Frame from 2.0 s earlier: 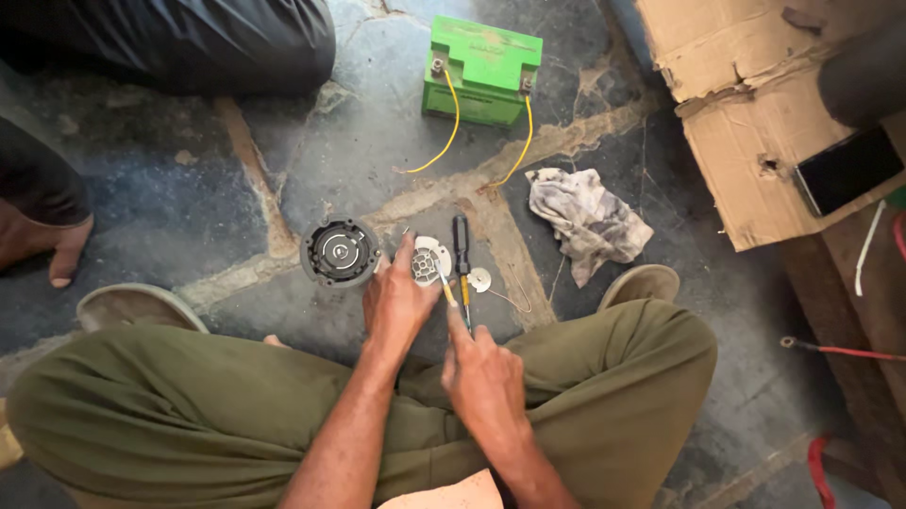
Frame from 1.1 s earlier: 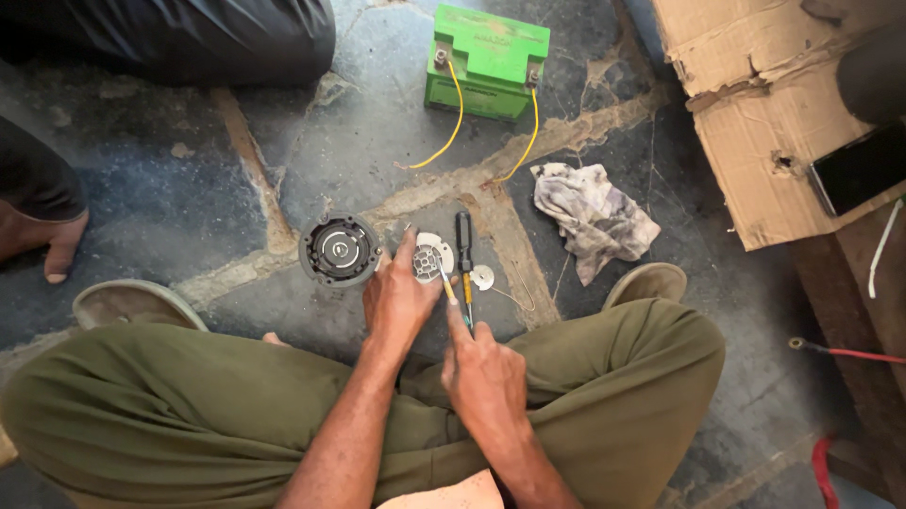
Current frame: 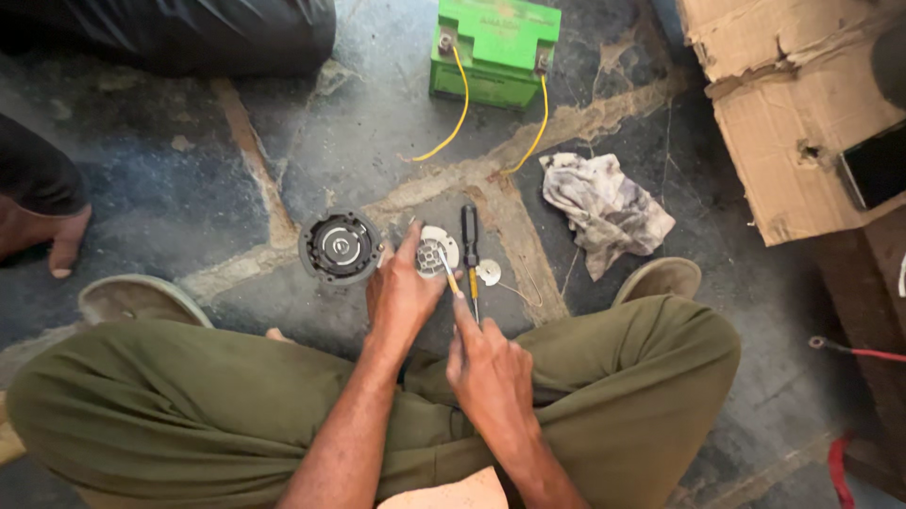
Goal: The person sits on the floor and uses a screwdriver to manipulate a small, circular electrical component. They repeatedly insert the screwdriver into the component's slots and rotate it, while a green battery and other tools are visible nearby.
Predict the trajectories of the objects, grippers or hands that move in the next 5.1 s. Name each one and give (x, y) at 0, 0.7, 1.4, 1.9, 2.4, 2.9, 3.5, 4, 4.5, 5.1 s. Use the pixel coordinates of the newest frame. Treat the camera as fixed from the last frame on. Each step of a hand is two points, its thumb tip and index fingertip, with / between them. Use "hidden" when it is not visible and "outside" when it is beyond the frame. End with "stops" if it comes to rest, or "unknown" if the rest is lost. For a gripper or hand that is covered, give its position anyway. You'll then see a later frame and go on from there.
right hand: (459, 341)/(460, 299) (459, 337)/(460, 298) (459, 336)/(459, 297) (460, 337)/(458, 296) (458, 337)/(458, 298) (460, 338)/(460, 303) (459, 325)/(459, 289) (468, 323)/(469, 288) (463, 326)/(463, 288) (456, 328)/(457, 292)

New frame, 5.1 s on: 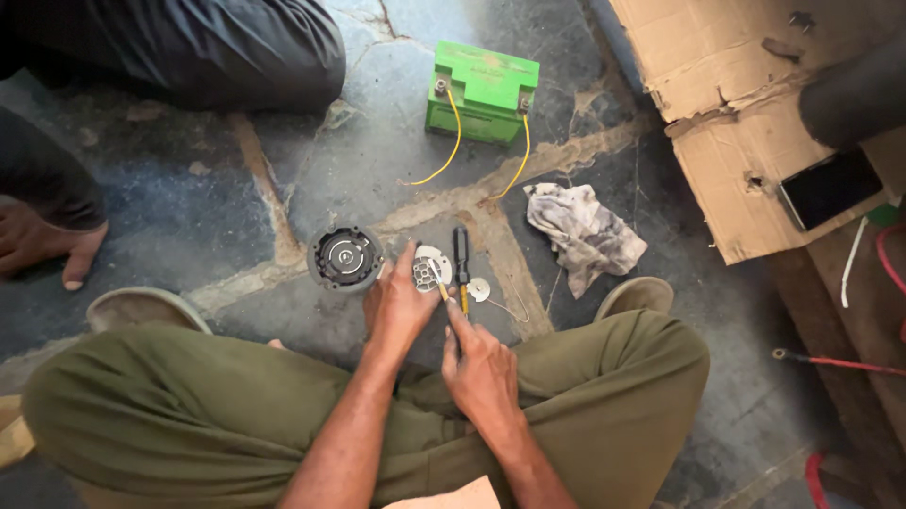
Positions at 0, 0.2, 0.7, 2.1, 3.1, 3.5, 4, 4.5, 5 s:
round metal grille cover: (428, 270) (428, 274) (427, 272) (449, 258) (461, 251) (463, 242) (465, 250) (454, 250) (452, 247)
green-handled screwdriver: (450, 304) (455, 312) (443, 305) (498, 289) (510, 281) (478, 324) (459, 331) (442, 328) (442, 327)
left hand: (450, 291)/(410, 243) (448, 289)/(406, 243) (456, 285)/(400, 248) (452, 256)/(423, 241) (425, 220)/(471, 227) (427, 218)/(470, 217) (437, 227)/(466, 220) (425, 225)/(463, 218) (422, 226)/(453, 210)
right hand: (450, 335)/(451, 303) (454, 335)/(455, 307) (442, 339)/(445, 304) (505, 294)/(491, 298) (496, 301)/(517, 271) (478, 346)/(485, 308) (459, 361)/(460, 320) (443, 380)/(448, 324) (444, 376)/(444, 318)

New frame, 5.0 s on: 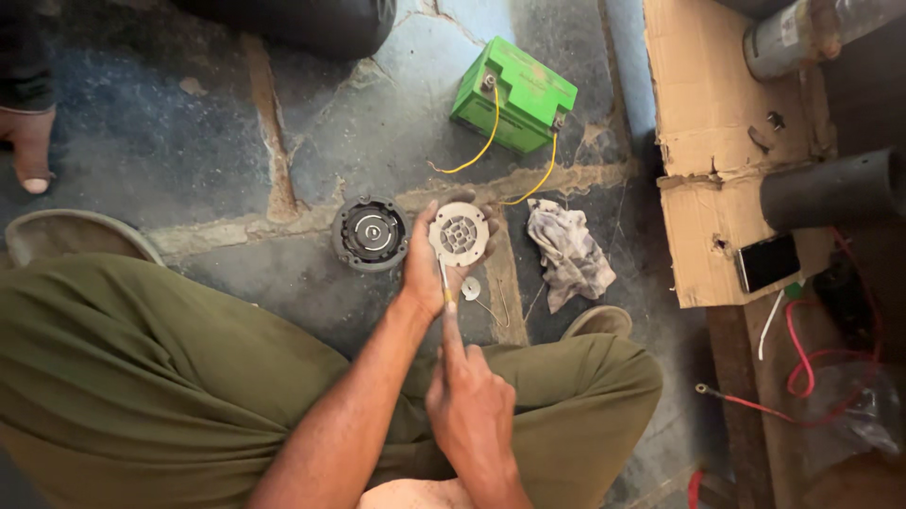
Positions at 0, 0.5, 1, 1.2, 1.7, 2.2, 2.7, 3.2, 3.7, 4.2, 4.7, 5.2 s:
round metal grille cover: (459, 235) (457, 239) (444, 242) (444, 245) (446, 244) (442, 249) (439, 250) (423, 251) (416, 248) (426, 244) (414, 249) (410, 242)
green-handled screwdriver: (450, 312) (475, 319) (463, 319) (467, 313) (472, 318) (466, 314) (467, 316) (454, 325) (465, 314) (468, 306) (454, 296) (447, 290)
left hand: (434, 206)/(470, 199) (421, 206)/(462, 208) (417, 210)/(444, 212) (418, 213)/(443, 216) (417, 212)/(448, 212) (417, 219)/(444, 220) (418, 222)/(442, 224) (425, 219)/(426, 217) (438, 271)/(411, 211) (442, 274)/(429, 211) (422, 274)/(419, 216) (421, 273)/(412, 216)
right hand: (443, 361)/(455, 304) (469, 358)/(474, 315) (456, 351)/(468, 307) (458, 352)/(469, 310) (471, 352)/(483, 312) (459, 356)/(473, 314) (460, 353)/(470, 313) (450, 340)/(456, 310) (465, 332)/(469, 305) (460, 345)/(467, 304) (447, 333)/(453, 297) (436, 329)/(446, 292)

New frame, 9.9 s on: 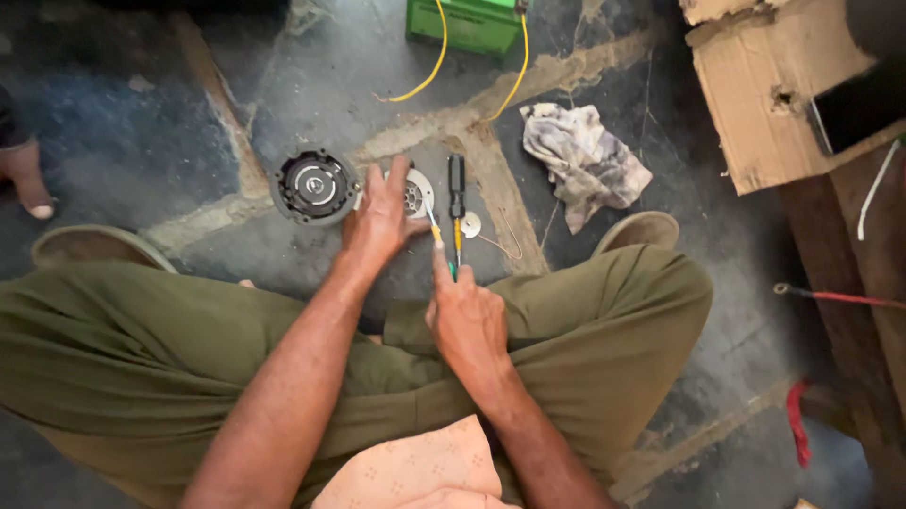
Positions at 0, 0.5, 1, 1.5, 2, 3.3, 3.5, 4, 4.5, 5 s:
green-handled screwdriver: (440, 246) (439, 245) (433, 241) (428, 233) (432, 235) (427, 229) stops
right hand: (440, 291)/(441, 243) (436, 280)/(437, 245) (434, 270)/(435, 245) (429, 268)/(427, 238) (432, 272)/(431, 240) (426, 262)/(424, 225) (426, 262)/(424, 228) (427, 267)/(424, 227) (426, 267)/(425, 229) (429, 277)/(426, 231)

